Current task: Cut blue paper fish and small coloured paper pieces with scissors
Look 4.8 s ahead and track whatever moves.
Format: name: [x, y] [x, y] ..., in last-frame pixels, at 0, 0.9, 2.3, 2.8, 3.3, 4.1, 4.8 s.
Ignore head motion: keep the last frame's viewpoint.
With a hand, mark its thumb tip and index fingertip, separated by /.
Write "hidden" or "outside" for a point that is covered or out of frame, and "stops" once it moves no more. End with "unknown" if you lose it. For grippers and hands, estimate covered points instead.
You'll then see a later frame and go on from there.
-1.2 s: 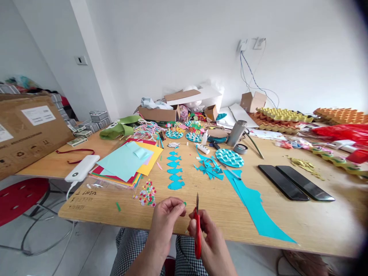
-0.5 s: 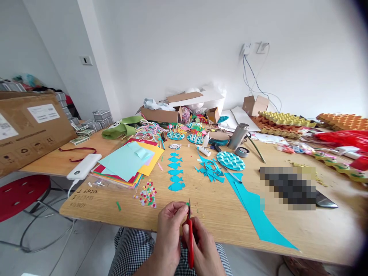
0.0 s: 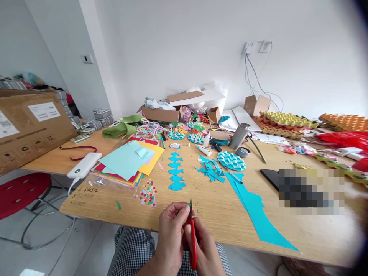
red-handled scissors: [193, 231] [194, 231] [197, 234] [200, 235] stops
small green paper piece: [189, 205] [189, 205] [191, 207] [193, 209] stops
left hand: [191, 206]/[190, 211] [191, 208]/[190, 212] [193, 209]/[193, 214] [194, 210]/[194, 214] [196, 212]/[195, 214] [196, 213]/[195, 218] [196, 214]/[196, 218]
right hand: [182, 225]/[179, 226] [183, 228]/[179, 218] [188, 229]/[189, 238] [191, 229]/[193, 243] [192, 230]/[193, 243] [193, 230]/[193, 244] [192, 231]/[194, 246]

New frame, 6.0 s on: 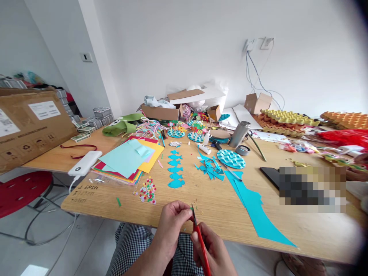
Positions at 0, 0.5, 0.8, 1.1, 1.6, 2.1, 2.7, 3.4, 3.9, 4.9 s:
red-handled scissors: [199, 234] [199, 234] [199, 234] [199, 235] [199, 235] [198, 234] [199, 234] [206, 213] [210, 209] [212, 210]
small green paper piece: [191, 209] [191, 209] [192, 210] [192, 211] [191, 212] [191, 211] [192, 211] [179, 207] [171, 204] [171, 204]
left hand: [194, 211]/[193, 215] [193, 211]/[192, 214] [193, 212]/[192, 215] [192, 213]/[191, 216] [193, 213]/[191, 216] [193, 213]/[193, 216] [192, 212]/[193, 215] [170, 203]/[175, 208] [166, 204]/[174, 204] [135, 206]/[142, 203]
right hand: [190, 228]/[196, 245] [191, 229]/[196, 246] [190, 230]/[196, 247] [190, 231]/[196, 248] [191, 230]/[196, 248] [190, 230]/[197, 247] [190, 231]/[197, 249] [204, 213]/[210, 219] [204, 208]/[209, 213] [204, 211]/[211, 214]

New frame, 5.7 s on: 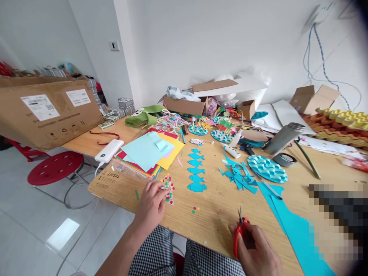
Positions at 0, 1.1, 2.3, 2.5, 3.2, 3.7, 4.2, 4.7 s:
red-handled scissors: [240, 228] [241, 230] [239, 225] [235, 219] [243, 216] [231, 243] [227, 241] [233, 243]
small red paper piece: hidden hidden [207, 204] [215, 210] [223, 210] [223, 208] [224, 212] [229, 214]
left hand: [160, 196]/[171, 193] [166, 189]/[169, 194] [207, 201]/[206, 207] [215, 208]/[214, 215] [222, 209]/[221, 215] [225, 211]/[222, 211] [227, 215]/[224, 219] [232, 218]/[229, 221]
right hand: [232, 228]/[238, 230] [233, 228]/[238, 231] [225, 216]/[229, 220] [220, 212]/[226, 216] [226, 209]/[232, 214] [219, 233]/[223, 248] [215, 232]/[217, 242] [220, 234]/[220, 242]

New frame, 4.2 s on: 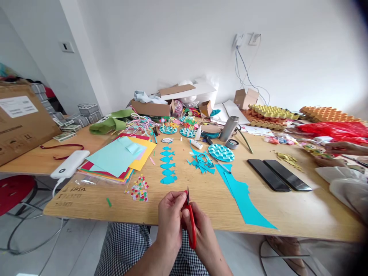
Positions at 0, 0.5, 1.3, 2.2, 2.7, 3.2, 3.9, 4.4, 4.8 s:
red-handled scissors: [190, 214] [194, 213] [195, 213] [196, 214] [196, 214] [197, 215] [198, 216] stops
small red paper piece: [186, 192] [189, 192] [190, 192] [191, 193] [191, 193] [192, 194] [193, 196] stops
left hand: [187, 193]/[187, 197] [191, 194]/[190, 198] [192, 194]/[191, 199] [191, 193]/[191, 197] [195, 195]/[194, 200] [194, 195]/[194, 198] [196, 196]/[196, 200] stops
right hand: [180, 210]/[184, 218] [183, 210]/[186, 217] [185, 210]/[186, 217] [185, 212]/[190, 220] [185, 213]/[187, 217] [185, 213]/[190, 218] [187, 214]/[187, 216] [188, 216]/[192, 225] [189, 214]/[190, 223]

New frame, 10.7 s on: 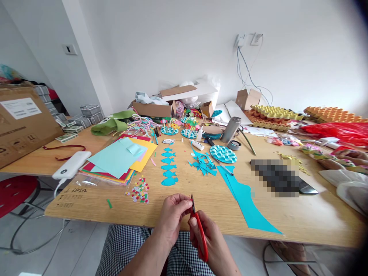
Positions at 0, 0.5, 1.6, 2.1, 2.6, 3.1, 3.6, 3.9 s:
red-handled scissors: [197, 220] [196, 220] [195, 221] [201, 213] [209, 206] stops
small red paper piece: [191, 200] [191, 200] [188, 201] [179, 193] [175, 196] [171, 200] [167, 203] [167, 203]
left hand: [194, 202]/[192, 204] [192, 201]/[190, 202] [190, 200]/[188, 201] [180, 194]/[179, 196] [165, 199]/[169, 203] [165, 198]/[170, 203] [163, 197]/[169, 201] [158, 197]/[169, 198]
right hand: [189, 215]/[191, 229] [189, 214]/[191, 229] [184, 218]/[192, 231] [192, 208]/[198, 222] [201, 200]/[203, 213] [199, 201]/[203, 213] stops

